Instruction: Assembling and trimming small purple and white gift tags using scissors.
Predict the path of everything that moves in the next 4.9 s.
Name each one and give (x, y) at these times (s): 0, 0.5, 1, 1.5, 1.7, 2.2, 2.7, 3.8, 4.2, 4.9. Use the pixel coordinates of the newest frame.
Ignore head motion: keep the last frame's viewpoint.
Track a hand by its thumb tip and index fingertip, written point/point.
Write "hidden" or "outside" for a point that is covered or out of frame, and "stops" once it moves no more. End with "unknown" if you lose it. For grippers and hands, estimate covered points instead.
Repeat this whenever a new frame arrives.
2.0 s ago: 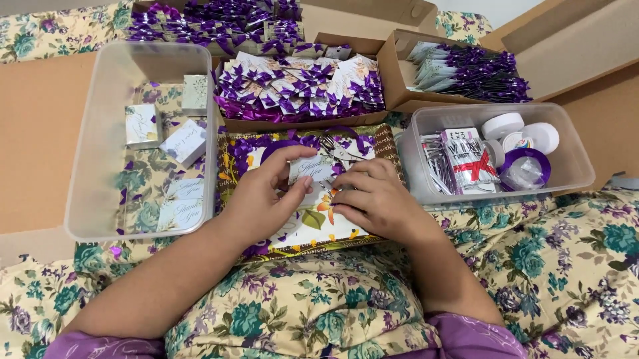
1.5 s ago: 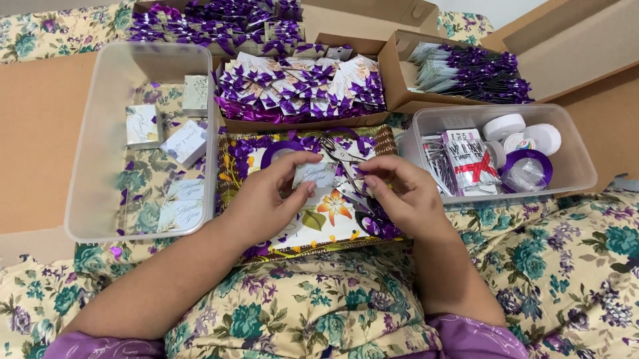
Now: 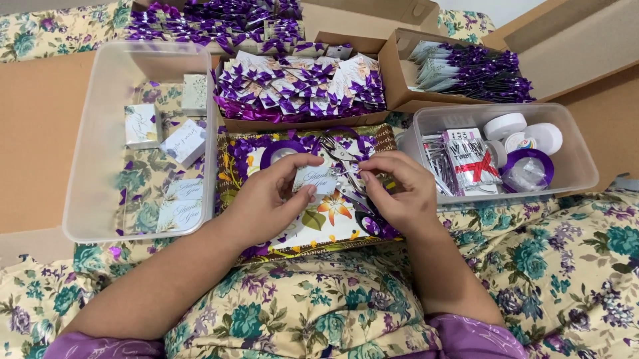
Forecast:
pale blue thank-you tag: (316, 181) (316, 180) (320, 186) (324, 187) (324, 188) (323, 186) (327, 186) (321, 182) (320, 192) (322, 195)
small purple bow with twist tie: (357, 175) (354, 174) (340, 177) (342, 176) (341, 177) (338, 173) (339, 174) (337, 174) (336, 179) (337, 180)
left hand: (305, 190)/(318, 162) (306, 189)/(319, 162) (314, 198)/(327, 170) (314, 200)/(327, 174) (314, 200)/(327, 172) (312, 193)/(321, 171) (323, 184)/(330, 167) (325, 173)/(327, 170) (323, 186)/(326, 185) (326, 188)/(329, 186)
right hand: (365, 172)/(363, 165) (362, 171)/(356, 167) (348, 188)/(347, 173) (353, 185)/(353, 171) (349, 185)/(344, 171) (351, 185)/(349, 174) (352, 183)/(351, 170) (361, 191)/(353, 142) (349, 189)/(342, 176) (340, 187)/(338, 172)

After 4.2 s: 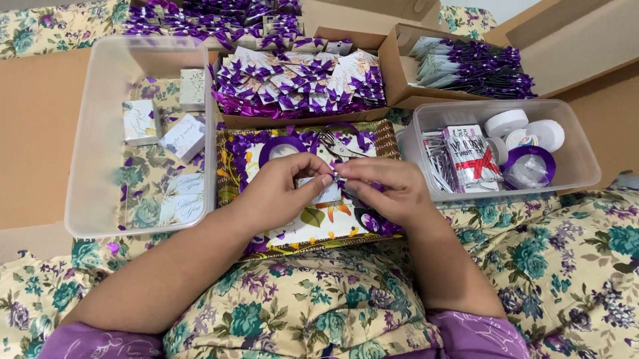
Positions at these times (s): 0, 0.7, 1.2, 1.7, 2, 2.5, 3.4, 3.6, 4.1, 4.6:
pale blue thank-you tag: (321, 189) (323, 193) (323, 193) (325, 195) (326, 195) (326, 195) (324, 195) (329, 192) (331, 197) (331, 201)
small purple bow with twist tie: (336, 177) (338, 178) (335, 177) (339, 176) (337, 176) (338, 176) (335, 174) (341, 171) (346, 184) (349, 188)
left hand: (323, 184)/(327, 183) (327, 186)/(330, 184) (327, 188)/(329, 184) (328, 185)/(330, 181) (328, 184)/(330, 181) (328, 182)/(330, 180) (327, 181)/(330, 176) (329, 181)/(332, 179) (331, 186)/(335, 185) (334, 189)/(338, 192)
right hand: (349, 186)/(343, 174) (341, 184)/(339, 169) (341, 183)/(338, 176) (343, 181)/(343, 168) (343, 179)/(342, 174) (344, 178)/(343, 175) (342, 185)/(339, 182) (364, 166)/(354, 160) (351, 189)/(347, 182) (350, 182)/(349, 183)

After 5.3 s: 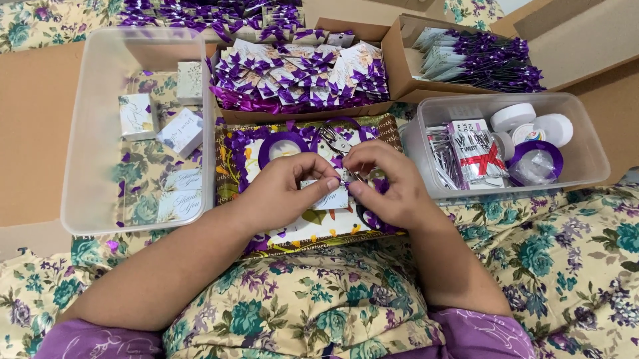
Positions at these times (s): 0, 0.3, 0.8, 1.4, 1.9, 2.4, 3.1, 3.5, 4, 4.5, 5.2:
small purple bow with twist tie: (348, 179) (341, 181) (341, 173) (345, 186) (344, 187) (341, 190) (339, 183) (338, 179) stops
right hand: (349, 182)/(346, 168) (345, 185)/(344, 186) (358, 170)/(342, 172) (354, 180)/(350, 176) (347, 185)/(350, 172) (346, 185)/(344, 183) (345, 181)/(342, 178) (349, 174)/(343, 173) (343, 182)/(340, 169) (343, 179)/(340, 179) (345, 181)/(345, 181)

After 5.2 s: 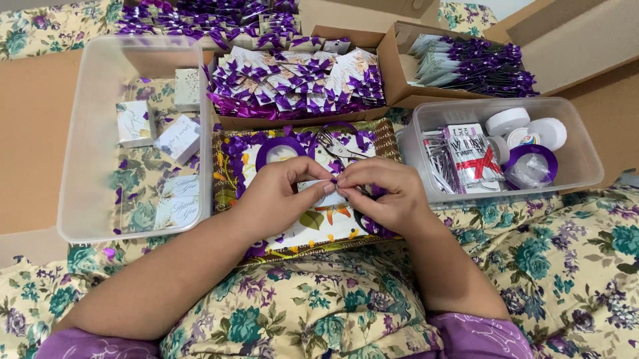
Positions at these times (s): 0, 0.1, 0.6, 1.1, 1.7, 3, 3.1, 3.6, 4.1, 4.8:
small purple bow with twist tie: (334, 182) (336, 183) (337, 190) (341, 198) (343, 200) (339, 190) (339, 188) (333, 178) stops
left hand: (326, 189)/(330, 184) (326, 189)/(330, 184) (329, 198)/(330, 190) (330, 197)/(333, 194) (331, 202)/(332, 200) (324, 189)/(331, 187) (324, 187)/(329, 187) (326, 184)/(332, 183) (327, 196)/(335, 160) (323, 193)/(334, 158)
right hand: (342, 187)/(342, 187) (343, 189)/(343, 185) (344, 194)/(345, 183) (347, 195)/(345, 195) (345, 193)/(348, 201) (345, 190)/(336, 184) stops

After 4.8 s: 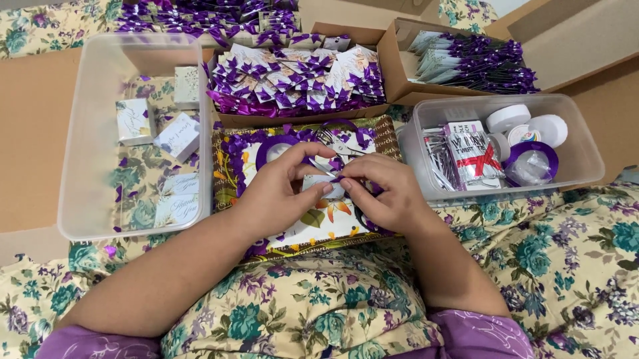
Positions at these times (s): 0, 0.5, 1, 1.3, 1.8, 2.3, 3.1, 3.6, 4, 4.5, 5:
pale blue thank-you tag: (323, 186) (402, 116) (460, 70) (452, 83) (447, 82) (443, 84) (443, 84) (443, 84) (443, 84) hidden hidden
small purple bow with twist tie: (337, 178) (429, 112) (479, 64) (470, 83) hidden hidden hidden hidden hidden hidden hidden
black-handled scissors: hidden (362, 197) (362, 197) (362, 197) (362, 197) (362, 197) (362, 197) (353, 192) (345, 187) (348, 181) (335, 174)
roll of purple satin ribbon: (281, 154) (281, 154) (281, 154) (281, 154) (281, 154) (281, 154) (281, 154) (281, 154) (280, 153) (294, 159) (292, 172)
left hand: (323, 191)/(333, 155) (325, 188)/(330, 154) (319, 189)/(334, 162) (320, 190)/(335, 164) (321, 190)/(336, 166) (312, 168)/(328, 150) (315, 154)/(321, 138) (319, 170)/(325, 150) (301, 184)/(312, 163) (295, 174)/(301, 173) (295, 182)/(316, 158)
right hand: (349, 177)/(338, 177) (435, 116)/(439, 97) (494, 67)/(492, 58) (481, 90)/(475, 78) (489, 89)/(478, 85) (397, 135)/(395, 137) (323, 309)/(294, 271) (323, 207)/(324, 190) (347, 197)/(345, 181) (347, 190)/(354, 176) (338, 209)/(339, 202)

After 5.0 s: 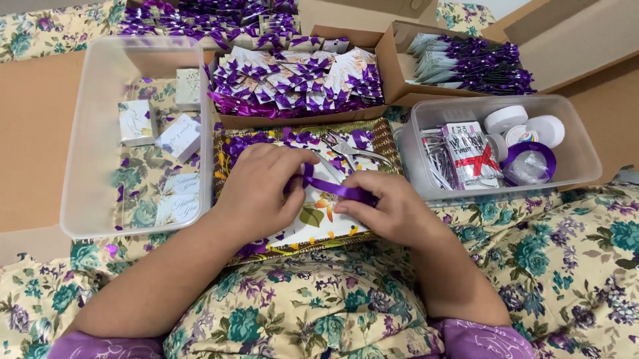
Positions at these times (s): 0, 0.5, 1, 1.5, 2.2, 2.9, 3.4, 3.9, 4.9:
left hand: (295, 181)/(316, 157) (311, 205)/(339, 164) (318, 192)/(324, 187) (311, 197)/(323, 187) (307, 182)/(324, 173) (313, 191)/(324, 166) (318, 201)/(328, 163) (319, 206)/(338, 202) (316, 204)/(333, 201)
right hand: (338, 208)/(338, 201) (355, 194)/(335, 193) (342, 213)/(339, 190) (345, 174)/(337, 169) (345, 178)/(337, 172) (341, 180)/(339, 163) (344, 182)/(346, 161) (341, 188)/(345, 154) (342, 191)/(341, 158)

